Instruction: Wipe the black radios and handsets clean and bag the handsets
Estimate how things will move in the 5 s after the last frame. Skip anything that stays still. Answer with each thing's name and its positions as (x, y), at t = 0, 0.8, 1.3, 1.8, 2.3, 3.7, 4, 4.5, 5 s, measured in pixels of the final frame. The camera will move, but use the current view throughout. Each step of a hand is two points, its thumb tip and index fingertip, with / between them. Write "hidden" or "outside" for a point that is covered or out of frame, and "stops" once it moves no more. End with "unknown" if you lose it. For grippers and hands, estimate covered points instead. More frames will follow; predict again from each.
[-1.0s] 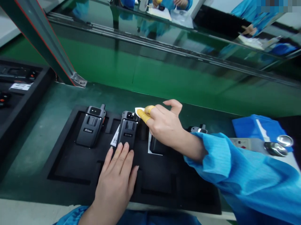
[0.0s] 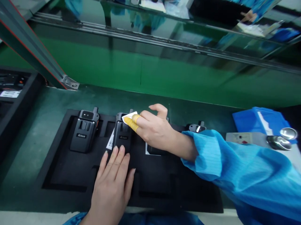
small white wipe: (129, 116) (132, 115) (131, 118) (134, 115) (122, 112) (103, 114) (84, 111) (97, 107) (100, 109)
left hand: (131, 167)/(130, 155) (130, 167)/(131, 155) (130, 167)/(131, 155) (129, 167)/(130, 156) (128, 167)/(130, 156) (94, 165)/(92, 154) (89, 161)/(85, 149) stops
right hand: (137, 122)/(134, 125) (140, 120)/(136, 123) (141, 123)/(137, 126) (137, 122)/(135, 127) (129, 115)/(127, 117) (109, 116)/(111, 119) (89, 113)/(92, 117) (101, 107)/(107, 113) (107, 107)/(111, 115)

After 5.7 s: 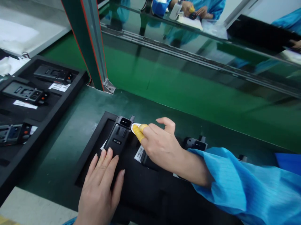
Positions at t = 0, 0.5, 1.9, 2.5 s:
small white wipe: (135, 128) (125, 119) (124, 118) (133, 132)
right hand: (146, 132)/(145, 141) (128, 124)/(125, 126) (130, 122)/(130, 127) (146, 135)/(144, 141)

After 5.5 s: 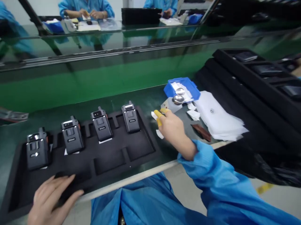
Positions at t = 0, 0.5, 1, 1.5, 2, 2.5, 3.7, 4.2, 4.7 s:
black handheld radio: (38, 151) (38, 151) (28, 147) (38, 141) (41, 142) (47, 140) stops
black handheld radio: (72, 136) (72, 136) (72, 136) (72, 136) (72, 136) (72, 136) (66, 132) (67, 133) hidden
left hand: (74, 186)/(70, 172) (56, 154)/(15, 152) (33, 156)/(17, 156) (13, 154)/(40, 143) (19, 158)/(30, 152) (85, 145)/(53, 134) (60, 144)/(68, 140) (66, 148)/(58, 139) (100, 152)/(90, 137)
right hand: (160, 119)/(157, 117) (129, 134)/(139, 113) (131, 125)/(145, 110) (137, 118)/(130, 121) (134, 125)/(142, 115) (101, 144)/(110, 127) (112, 126)/(112, 118) (107, 135)/(109, 121) (165, 135)/(159, 131)

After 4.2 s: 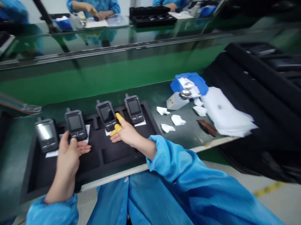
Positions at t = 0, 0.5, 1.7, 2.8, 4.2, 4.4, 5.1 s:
small white wipe: (167, 128) (168, 127) (126, 103) (134, 118) (114, 123) (101, 111) (111, 120)
left hand: (76, 139)/(69, 131) (108, 143)/(98, 129) (149, 140)/(144, 126) (149, 140)/(144, 127) (124, 143)/(119, 132) stops
right hand: (114, 128)/(115, 115) (170, 129)/(164, 125) (133, 104)/(128, 106) (140, 118)/(137, 121) (115, 123)/(114, 125) (105, 113)/(104, 114) (114, 121)/(112, 123)

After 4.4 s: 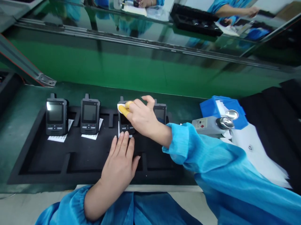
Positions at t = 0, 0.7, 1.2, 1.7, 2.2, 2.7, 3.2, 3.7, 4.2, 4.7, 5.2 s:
small white wipe: (120, 108) (128, 121) (123, 133) (132, 121) (92, 104) (87, 109) (90, 104) (95, 131) (87, 121) (64, 109) (55, 114)
left hand: (136, 153)/(132, 138) (135, 153)/(132, 138) (127, 159)/(131, 157) (87, 151)/(88, 144) (97, 150)/(94, 135) (96, 149)/(95, 138) (98, 150)/(96, 139) (97, 150)/(96, 138) (97, 150)/(96, 141) (60, 152)/(61, 144) (71, 150)/(71, 139)
right hand: (126, 112)/(123, 112) (133, 124)/(128, 125) (128, 136)/(127, 138) (142, 124)/(132, 122) (96, 106)/(95, 109) (90, 112)/(92, 115) (92, 105)/(97, 108) (99, 136)/(97, 134) (89, 124)/(91, 125) (72, 109)/(68, 112) (60, 115)/(62, 117)

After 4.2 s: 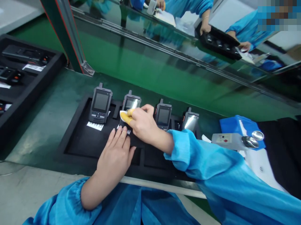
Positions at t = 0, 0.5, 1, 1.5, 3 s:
small white wipe: (123, 115) (109, 100) (98, 102) (98, 93) (109, 101)
left hand: (133, 145)/(130, 135) (103, 140)/(104, 132) (109, 140)/(108, 129) (110, 139)/(107, 128) (96, 145)/(96, 156)
right hand: (127, 118)/(124, 119) (116, 101)/(109, 103) (103, 104)/(100, 107) (102, 95)/(103, 99) (114, 103)/(107, 104)

